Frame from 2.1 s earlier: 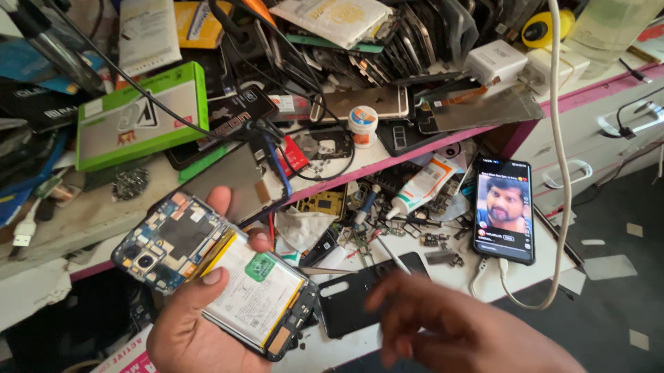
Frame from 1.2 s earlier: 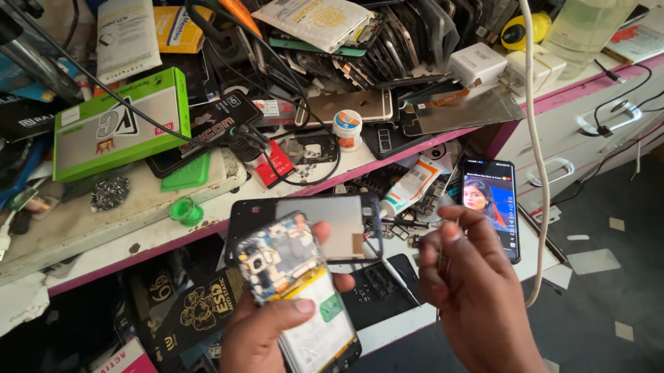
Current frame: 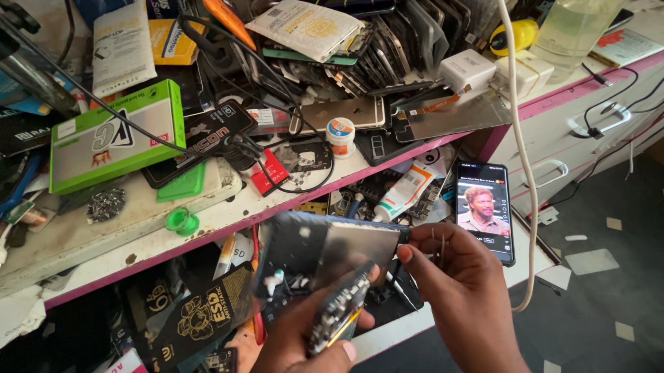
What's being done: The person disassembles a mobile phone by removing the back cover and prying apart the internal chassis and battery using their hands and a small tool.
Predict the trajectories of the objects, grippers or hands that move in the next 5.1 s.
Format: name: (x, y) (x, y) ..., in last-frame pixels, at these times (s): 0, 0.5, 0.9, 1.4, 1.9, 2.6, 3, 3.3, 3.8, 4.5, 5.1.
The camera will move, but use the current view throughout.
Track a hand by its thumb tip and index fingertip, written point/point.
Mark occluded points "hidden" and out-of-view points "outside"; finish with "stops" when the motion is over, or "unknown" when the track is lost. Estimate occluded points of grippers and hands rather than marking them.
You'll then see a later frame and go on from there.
opened phone with exposed battery and circuit board: (340, 313) (368, 325) (366, 327) (330, 309) (283, 296) (304, 315) (256, 321) (256, 319) (233, 303) (244, 298) (246, 309)
black phone frame with beige panel: (327, 259) (351, 272) (354, 278) (330, 240) (272, 221) (312, 239) (353, 267) (346, 267) (328, 286) stops
metal tweezers: (438, 254) (436, 259) (435, 258) (432, 253) (426, 263) (416, 279) (438, 276) (419, 268) (342, 341) (383, 310) (387, 313)
left hand: (341, 352)/(367, 279) (360, 345)/(383, 290) (359, 348)/(386, 292) (335, 345)/(345, 275) (298, 313)/(292, 239) (308, 329)/(311, 245) (255, 318)/(248, 249) (248, 310)/(250, 246) (233, 318)/(195, 236) (280, 330)/(201, 237) (292, 336)/(205, 237)
right hand: (406, 253)/(408, 242) (411, 251)/(414, 261) (412, 258)/(411, 264) (418, 263)/(415, 266) (415, 289)/(414, 289) (375, 270)/(380, 269) (406, 266)/(406, 270) (393, 273)/(404, 275) outside/(300, 341) (370, 298)/(345, 306) (361, 308)/(337, 299)

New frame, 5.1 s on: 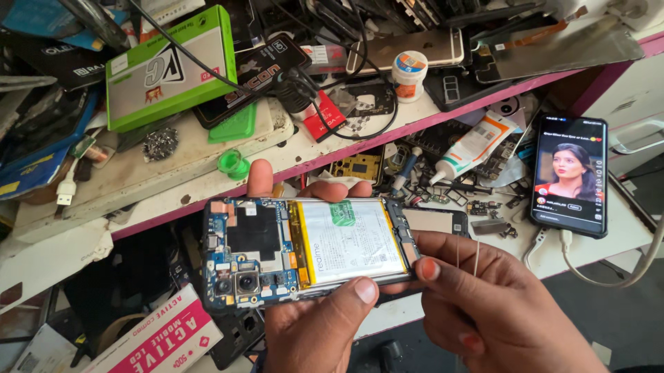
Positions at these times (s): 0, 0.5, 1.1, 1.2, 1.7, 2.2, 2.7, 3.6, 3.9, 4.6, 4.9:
opened phone with exposed battery and circuit board: (311, 249) (303, 235) (234, 227) (233, 227) (237, 222) (247, 218) (251, 208) (243, 230) (244, 232) (235, 251) (236, 249)
metal tweezers: (467, 269) (458, 276) (414, 300) (402, 305) (374, 300) (363, 305) (365, 297) (394, 302) (383, 299) (389, 301) (378, 307)
left hand: (369, 280)/(271, 168) (402, 281)/(306, 171) (234, 238)/(262, 168) (237, 236)/(265, 167) (256, 234)/(284, 169) (253, 235)/(293, 170) (273, 230)/(294, 172) (349, 238)/(291, 187) (346, 237)/(290, 188) (337, 234)/(285, 192) (333, 234)/(285, 191)
right hand: (434, 261)/(401, 250) (417, 274)/(382, 268) (400, 306)/(377, 272) (380, 311)/(371, 284) (375, 314)/(370, 286) (371, 310)/(368, 297) (379, 306)/(364, 288) (375, 308)/(386, 292) (375, 303)/(378, 291) (378, 308)/(383, 290) (378, 310)/(378, 301)

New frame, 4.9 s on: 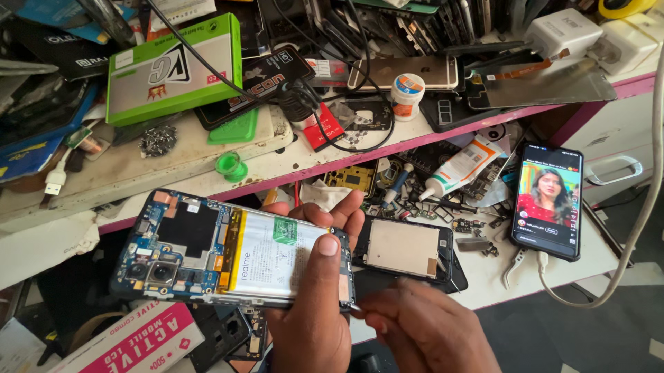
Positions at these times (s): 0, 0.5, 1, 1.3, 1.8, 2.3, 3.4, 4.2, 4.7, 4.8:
opened phone with exposed battery and circuit board: (237, 251) (236, 242) (261, 228) (266, 227) (271, 232) (268, 235) (245, 248) (250, 243) (246, 237) (245, 237)
metal tweezers: (368, 314) (392, 311) (357, 318) (351, 323) (380, 319) (379, 323) (382, 317) (364, 321) (407, 327) (409, 326)
left hand: (332, 241)/(286, 197) (322, 237)/(286, 199) (297, 231)/(302, 203) (289, 241)/(309, 210) (248, 258)/(297, 206) (250, 264)/(296, 214) (271, 279)/(275, 216) (261, 282)/(286, 210) (240, 273)/(282, 204) (225, 274)/(287, 198)
right hand: (368, 317)/(369, 308) (378, 314)/(376, 291) (367, 322)/(365, 317) (366, 324)/(358, 326) (369, 326)/(372, 308) (364, 332)/(369, 315) (363, 319)/(382, 305) (361, 327)/(364, 316) (366, 324)/(383, 313) (365, 326)/(366, 290)

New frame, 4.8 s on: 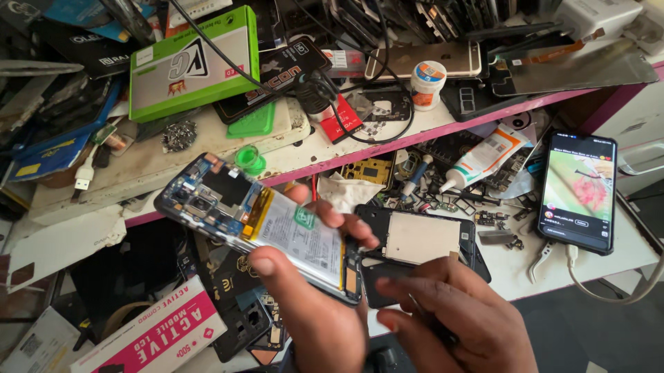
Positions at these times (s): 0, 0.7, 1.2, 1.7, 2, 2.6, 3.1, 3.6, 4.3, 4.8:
opened phone with exposed battery and circuit board: (265, 228) (299, 212) (329, 211) (303, 205) (300, 211) (339, 214) (347, 214) (357, 213) (296, 219) (299, 214)
metal tweezers: (431, 321) (394, 333) (386, 335) (395, 332) (385, 329) (379, 335) hidden hidden (385, 303) (375, 309)
left hand: (245, 264)/(306, 190) (255, 269)/(331, 166) (286, 253)/(365, 182) (255, 245)/(339, 170) (260, 250)/(335, 173) (293, 240)/(368, 185) (303, 243)/(377, 190) (314, 238)/(383, 196) (258, 239)/(327, 191) (260, 231)/(329, 191)
right hand: (385, 320)/(386, 284) (378, 342)/(385, 317) (380, 341)/(383, 334) (375, 337)/(382, 313) (379, 337)/(379, 313) (376, 334)/(380, 328) (376, 334)/(385, 329) (381, 333)/(387, 324) (385, 314)/(383, 293) (380, 317)/(378, 301)

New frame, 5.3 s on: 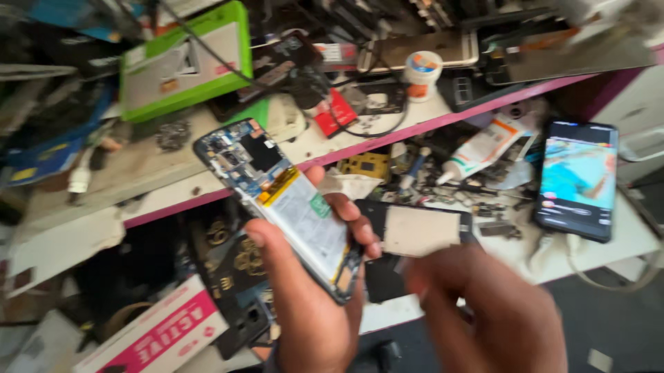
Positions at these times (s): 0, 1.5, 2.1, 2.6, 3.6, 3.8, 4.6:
opened phone with exposed battery and circuit board: (282, 205) (317, 211) (321, 221) (309, 227) (299, 229) (303, 228) (322, 226)
metal tweezers: hidden (498, 228) (437, 301) (402, 316) (413, 310) (412, 314) hidden
left hand: (241, 230)/(316, 172) (291, 228)/(325, 180) (302, 221)/(324, 183) (283, 233)/(310, 191) (273, 239)/(294, 197) (281, 240)/(296, 196) (309, 243)/(324, 194)
right hand: (428, 284)/(424, 277) (519, 204)/(520, 201) (411, 299)/(413, 291) (382, 331)/(385, 310) (386, 320)/(386, 305) (381, 326)/(387, 311) (403, 332)/(406, 317)

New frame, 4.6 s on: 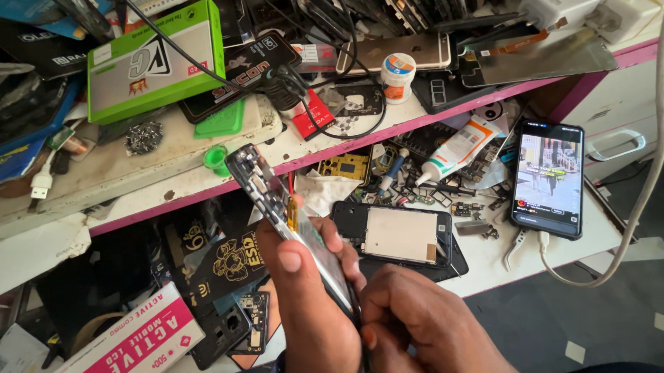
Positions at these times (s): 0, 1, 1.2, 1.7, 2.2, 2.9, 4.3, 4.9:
opened phone with exposed battery and circuit board: (294, 230) (289, 231) (295, 229) (264, 233) (225, 234) (314, 243) (404, 251) (397, 251)
metal tweezers: hidden hidden hidden (361, 256) (344, 280) (425, 291) (473, 186) (473, 186)
left hand: (277, 249)/(296, 197) (246, 232)/(307, 195) (249, 236)/(318, 197) (203, 235)/(297, 191) (167, 256)/(264, 185) (238, 228)/(373, 190) (343, 224)/(394, 221) (342, 223)/(355, 209)
right hand: (378, 335)/(380, 319) (423, 262)/(414, 266) (422, 252)/(417, 257) (402, 271)/(398, 263) (353, 317)/(377, 308) (392, 302)/(401, 274) (447, 235)/(422, 231) (443, 235)/(425, 221)

